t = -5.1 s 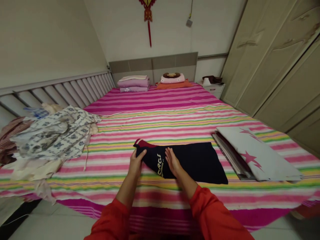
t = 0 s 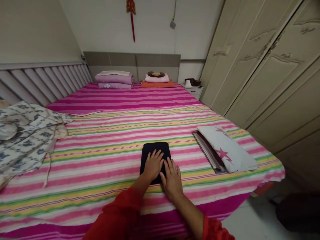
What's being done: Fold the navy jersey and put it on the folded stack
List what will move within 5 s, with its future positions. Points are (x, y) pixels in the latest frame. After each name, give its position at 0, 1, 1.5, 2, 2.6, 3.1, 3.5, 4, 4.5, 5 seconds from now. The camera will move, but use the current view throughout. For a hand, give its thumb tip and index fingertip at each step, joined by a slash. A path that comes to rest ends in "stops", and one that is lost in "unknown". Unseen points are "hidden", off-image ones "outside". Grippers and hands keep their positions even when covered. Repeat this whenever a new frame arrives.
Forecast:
navy jersey: (155, 160) (156, 163) (157, 160) (158, 163) (157, 163) (155, 163) (157, 163) (149, 161) (156, 173) (180, 197)
left hand: (162, 159)/(164, 153) (159, 148)/(160, 142) (153, 163)/(153, 153) (157, 168)/(152, 157) (147, 171)/(141, 160) (148, 170)/(141, 160) (146, 170)/(142, 160) (155, 161)/(147, 153) (149, 164)/(154, 165) (172, 189)/(175, 184)
right hand: (163, 173)/(163, 162) (163, 178)/(163, 165) (158, 173)/(155, 163) (156, 153)/(156, 146) (143, 156)/(141, 149) (160, 163)/(162, 154) (167, 165)/(168, 160) (155, 176)/(152, 165) unknown

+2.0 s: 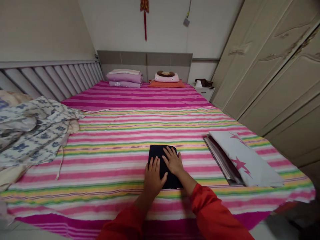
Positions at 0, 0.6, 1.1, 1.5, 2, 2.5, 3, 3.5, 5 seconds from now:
navy jersey: (165, 166) (165, 165) (163, 165) (164, 166) (157, 163) (165, 178) (190, 207) (251, 181) (243, 149)
left hand: (164, 171)/(160, 158) (154, 174)/(148, 162) (155, 172)/(148, 161) (153, 172)/(149, 161) (163, 164)/(155, 155) (159, 168)/(163, 169) (182, 198)/(184, 191) (167, 168)/(162, 157) (166, 169)/(161, 158)
right hand: (163, 155)/(163, 148) (151, 157)/(149, 150) (168, 166)/(170, 156) (175, 169)/(176, 164) (163, 180)/(160, 168) unknown

